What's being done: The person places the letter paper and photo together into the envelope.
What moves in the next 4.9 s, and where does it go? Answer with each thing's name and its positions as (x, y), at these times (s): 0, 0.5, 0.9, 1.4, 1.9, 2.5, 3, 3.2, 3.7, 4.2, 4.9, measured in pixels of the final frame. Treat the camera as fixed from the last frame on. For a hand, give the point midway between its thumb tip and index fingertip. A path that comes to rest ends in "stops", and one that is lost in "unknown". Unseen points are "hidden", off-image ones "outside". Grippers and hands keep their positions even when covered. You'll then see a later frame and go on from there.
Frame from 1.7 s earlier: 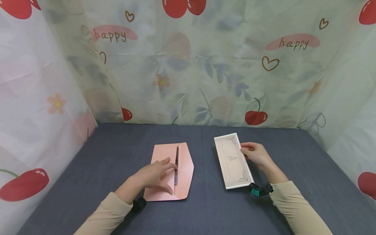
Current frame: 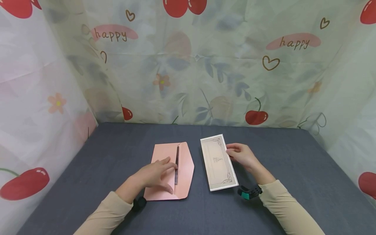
folded cream letter paper with ornate border: (218, 163) (214, 163) (212, 164) (209, 166) (205, 165) (200, 167) (195, 167) (194, 167) (191, 167) stops
right hand: (225, 147) (221, 148) (218, 148) (215, 149) (212, 149) (207, 150) (203, 151) (202, 151) (200, 152) (199, 151) (198, 150)

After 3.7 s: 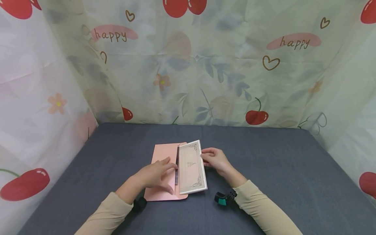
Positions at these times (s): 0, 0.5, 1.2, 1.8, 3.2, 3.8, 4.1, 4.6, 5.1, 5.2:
folded cream letter paper with ornate border: (191, 167) (190, 167) (190, 167) (186, 167) (183, 168) stops
right hand: (200, 152) (199, 152) (198, 150) (195, 152) (190, 154) stops

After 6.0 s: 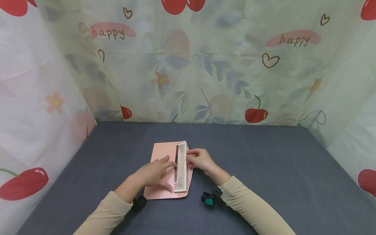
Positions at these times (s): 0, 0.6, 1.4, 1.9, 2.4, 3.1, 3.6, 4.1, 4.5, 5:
right hand: (186, 153) (185, 153) (185, 154) (184, 154) (183, 154) (181, 155) stops

